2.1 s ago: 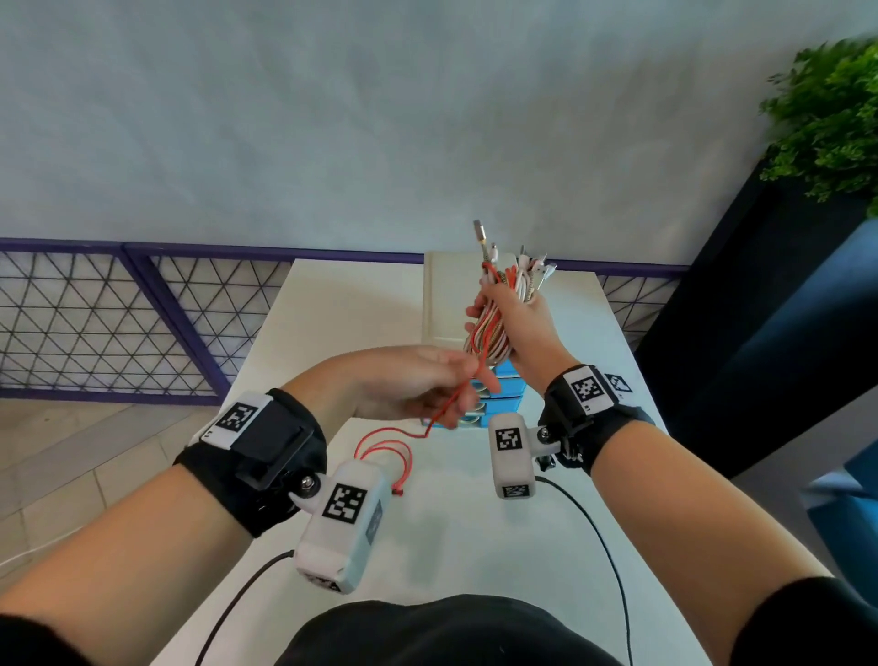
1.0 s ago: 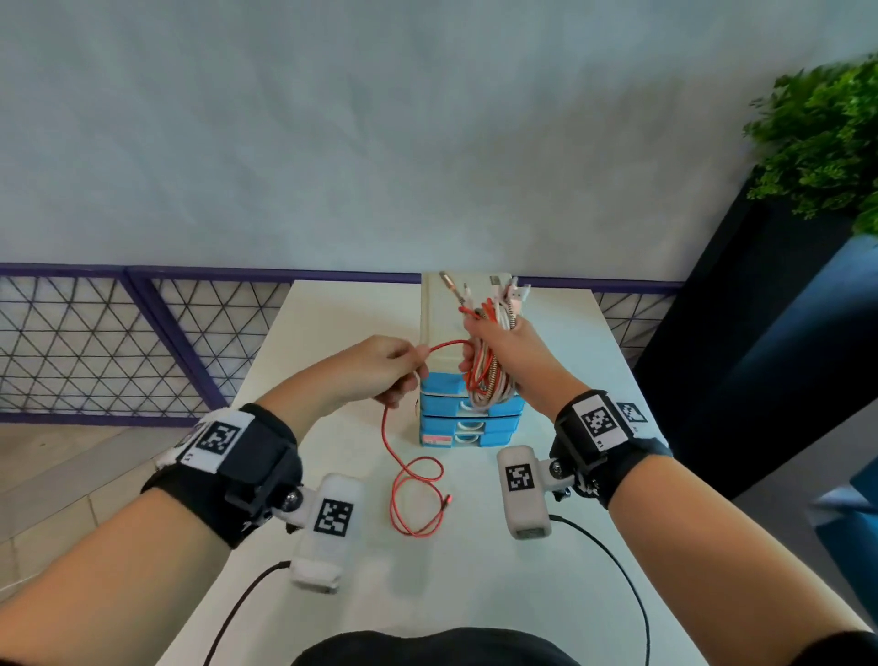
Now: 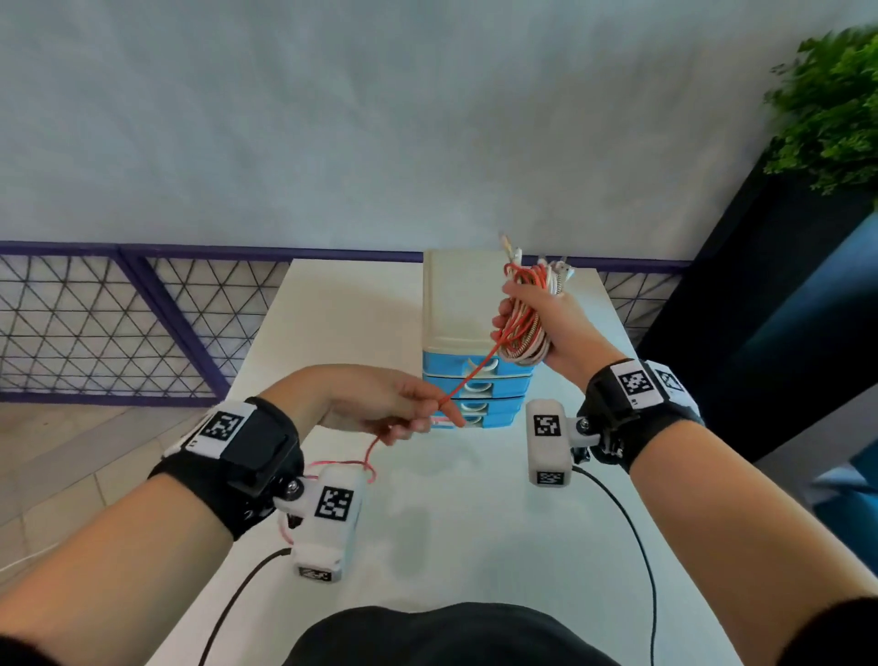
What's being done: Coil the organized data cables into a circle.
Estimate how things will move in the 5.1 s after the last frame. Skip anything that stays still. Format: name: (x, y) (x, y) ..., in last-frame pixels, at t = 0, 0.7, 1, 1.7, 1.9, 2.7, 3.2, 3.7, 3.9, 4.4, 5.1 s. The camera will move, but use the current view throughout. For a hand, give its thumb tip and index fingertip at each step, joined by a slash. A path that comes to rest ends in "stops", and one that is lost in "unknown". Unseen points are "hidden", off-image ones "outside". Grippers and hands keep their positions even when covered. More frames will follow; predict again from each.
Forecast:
bundle of red and white data cables: (527, 313) (487, 343) (506, 339) (540, 297) (531, 312) (503, 343) (489, 336) (526, 309) (500, 330) (512, 335) (492, 339)
left hand: (441, 411)/(461, 428) (453, 336)/(427, 339) (433, 350)/(448, 353) (454, 378)/(456, 399) (445, 387)/(453, 398) (416, 335)/(424, 350) (491, 338)/(494, 350) (430, 388)/(429, 408) (449, 345)/(453, 356) (427, 320)/(443, 337) (440, 345)/(446, 299)
right hand: (504, 290)/(504, 298) (449, 333)/(459, 340) (471, 310)/(480, 322) (517, 285)/(520, 285) (506, 295)/(507, 296) (477, 322)/(480, 324) (456, 319)/(470, 325) (507, 293)/(505, 294) (474, 310)/(472, 313) (481, 305)/(487, 314) (469, 344)/(458, 338)

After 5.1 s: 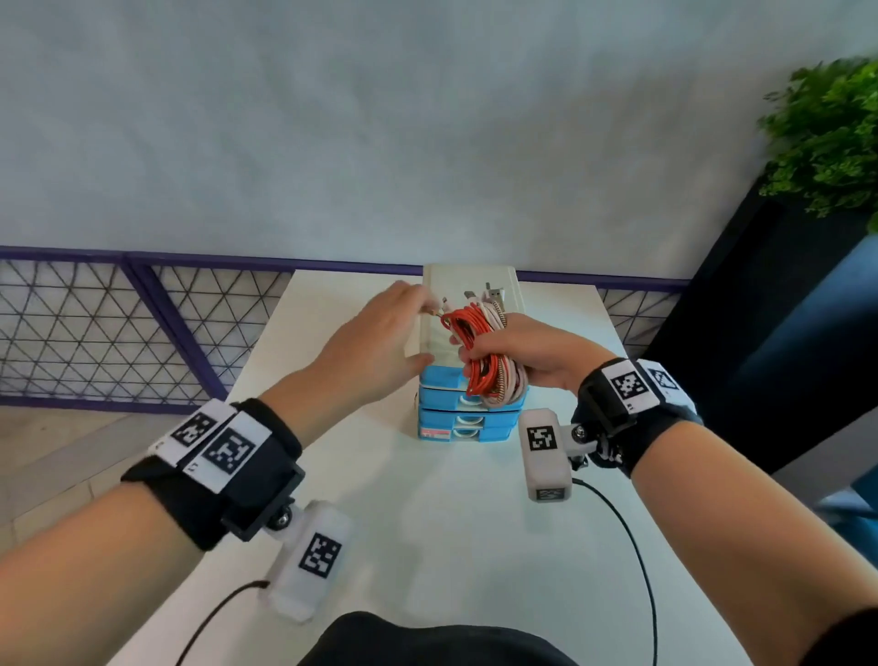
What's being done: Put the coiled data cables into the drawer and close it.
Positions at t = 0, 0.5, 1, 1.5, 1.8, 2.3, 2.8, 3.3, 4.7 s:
bundle of red and white data cables: (487, 352) (481, 385) (453, 372) (465, 418) (470, 403) (463, 402) (505, 353) (487, 397) (468, 390)
blue plastic drawer: (464, 379) (464, 379) (464, 379) (464, 379) (464, 379) (479, 370) (478, 414) stops
left hand: (435, 356)/(442, 311) (459, 373)/(465, 343) (437, 368)/(437, 348) (458, 447)/(457, 422) (453, 339)/(456, 342) (452, 368)/(449, 356) (441, 430)/(461, 352) (440, 408)/(454, 348) (458, 407)/(455, 381)
right hand: (464, 357)/(454, 350) (450, 396)/(449, 394) (428, 410)/(466, 332) (477, 423)/(479, 405) (486, 413)/(480, 373) (487, 421)/(485, 410) (531, 379)/(530, 370) (528, 404)/(533, 411) (445, 418)/(501, 383)

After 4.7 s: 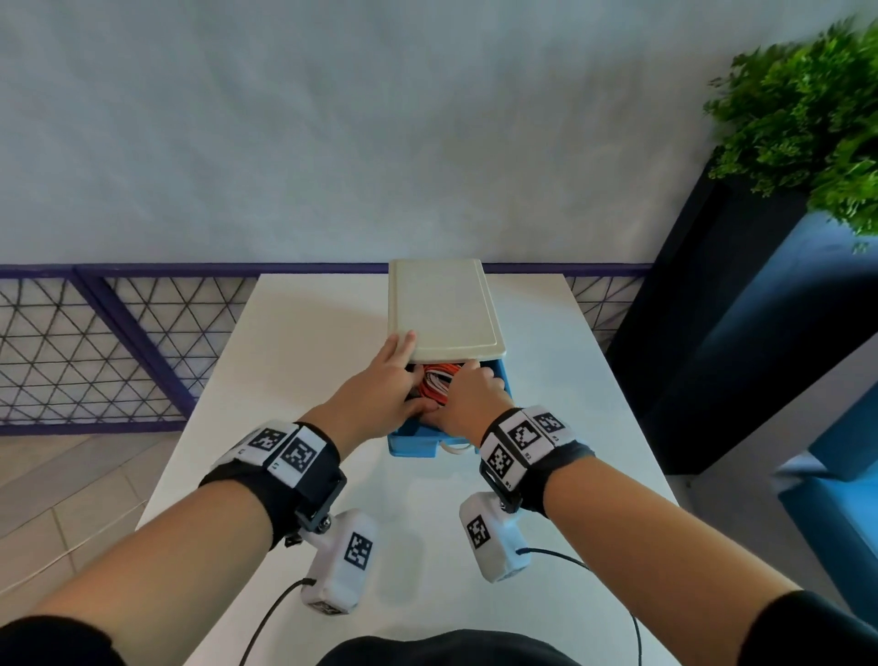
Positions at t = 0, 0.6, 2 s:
blue plastic drawer: (447, 411) (447, 411) (444, 373)
left hand: (429, 402)/(425, 376) (433, 410)/(426, 392) (424, 393)/(433, 355)
right hand: (417, 413)/(472, 375) (443, 411)/(451, 366) (456, 381)/(451, 345)

